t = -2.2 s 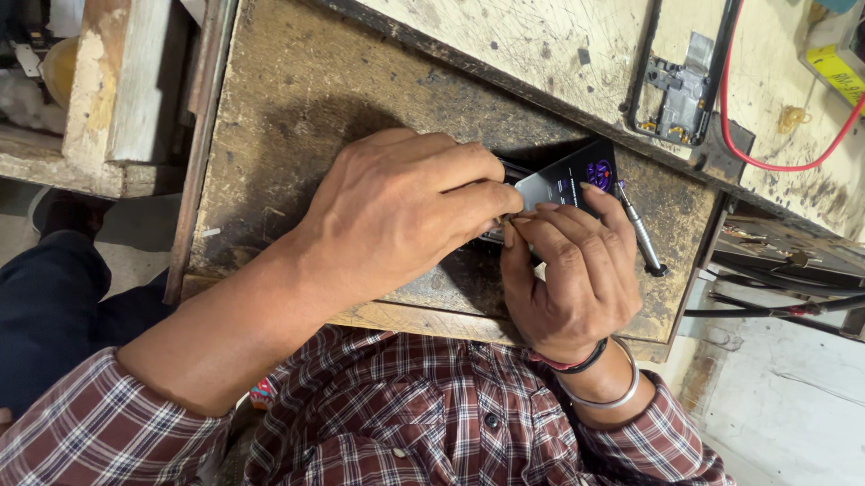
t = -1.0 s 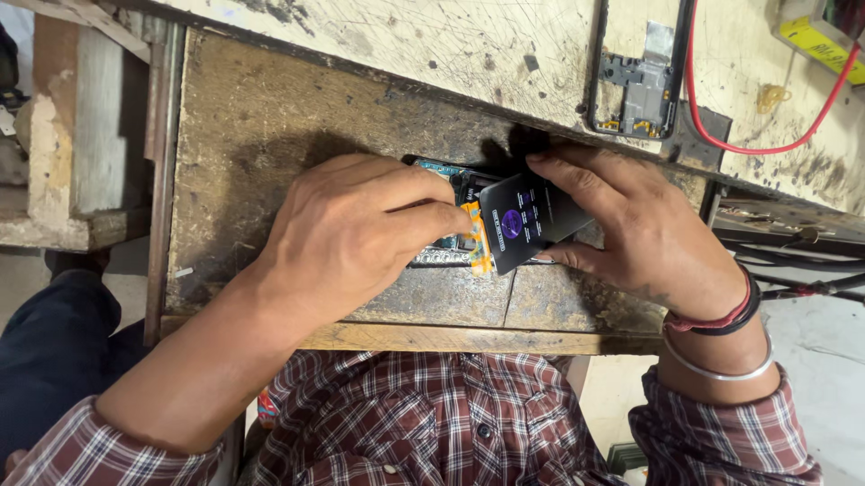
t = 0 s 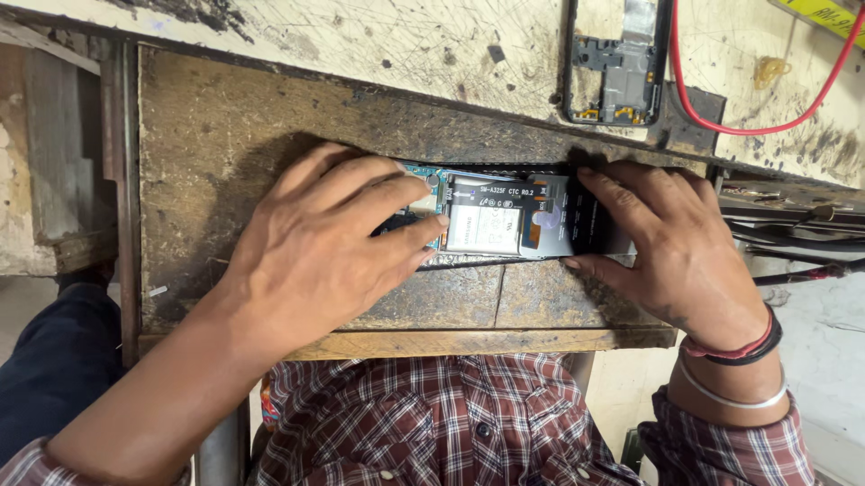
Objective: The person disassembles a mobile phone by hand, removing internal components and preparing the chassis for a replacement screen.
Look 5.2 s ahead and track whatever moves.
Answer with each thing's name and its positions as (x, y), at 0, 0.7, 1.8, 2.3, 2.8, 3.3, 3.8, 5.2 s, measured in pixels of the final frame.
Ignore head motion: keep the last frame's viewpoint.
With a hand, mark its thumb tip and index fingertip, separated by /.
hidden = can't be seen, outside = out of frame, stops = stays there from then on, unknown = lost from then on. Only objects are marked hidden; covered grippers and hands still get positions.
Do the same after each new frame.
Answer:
black replacement screen with purple logos: (584, 216) (608, 215) (638, 242) stops
black hollow phone midframe: (619, 24) (619, 24) (573, 42) (557, 119) (577, 137) (567, 149) (559, 152) (559, 154)
left hand: (418, 263)/(432, 232) (414, 262)/(428, 226) (560, 64)/outside (532, 37)/(552, 31) (641, 209)/outside (645, 197)/(591, 24) (639, 203)/(586, 29) (625, 204)/(576, 37)
right hand: (577, 264)/(589, 170) (594, 272)/(624, 193) (624, 192)/(660, 162) (687, 104)/(712, 28) (667, 98)/(668, 72) (653, 108)/(657, 70) (674, 129)/(662, 58) (669, 112)/(670, 78)

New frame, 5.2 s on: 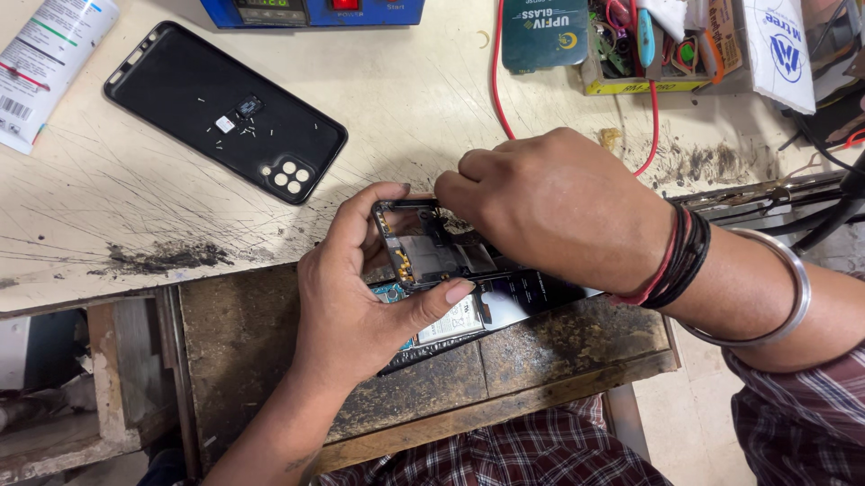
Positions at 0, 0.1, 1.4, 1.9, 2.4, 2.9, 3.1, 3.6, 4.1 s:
right hand: (484, 209)/(473, 191) (481, 213)/(470, 192) (477, 222)/(473, 205) (483, 208)/(477, 192) (486, 212)/(479, 195) (486, 214)/(476, 199) (484, 214)/(477, 201) (481, 212)/(479, 197) (488, 200)/(460, 176)

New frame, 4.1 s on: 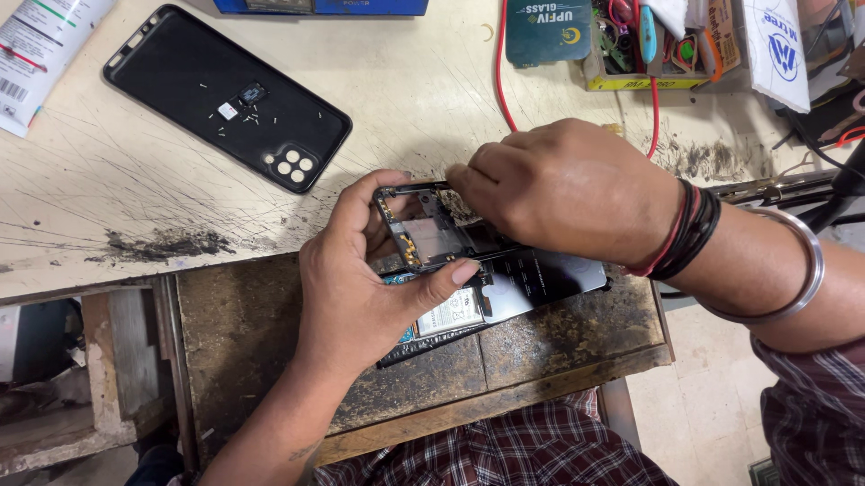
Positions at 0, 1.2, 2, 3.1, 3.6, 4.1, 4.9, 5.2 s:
tiny dark phone side button: hidden hidden hidden hidden hidden (453, 190) (447, 166) (458, 155)
right hand: (494, 193)/(467, 169) (492, 193)/(452, 166) (482, 204)/(475, 184) (473, 201)/(469, 185) (468, 196)/(455, 176) (466, 193)/(451, 177) (460, 168)/(456, 158) (461, 148)/(460, 138)

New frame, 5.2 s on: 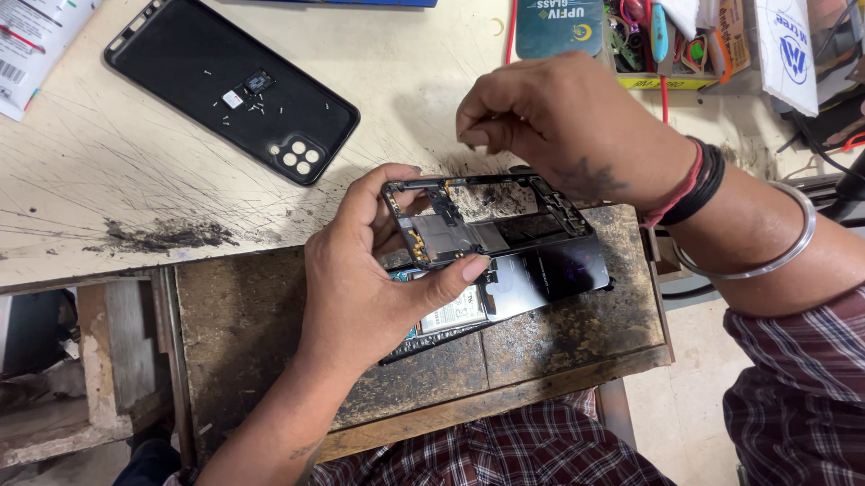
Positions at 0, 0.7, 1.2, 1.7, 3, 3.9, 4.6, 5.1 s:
tiny dark phone side button: (468, 144) (465, 127) stops
right hand: (471, 137)/(470, 127) (476, 121)/(468, 115) (494, 155)/(490, 138) (477, 200)/(473, 179) (475, 217)/(463, 192) (478, 201)/(477, 166) (466, 192)/(472, 172) (472, 181)/(470, 164)

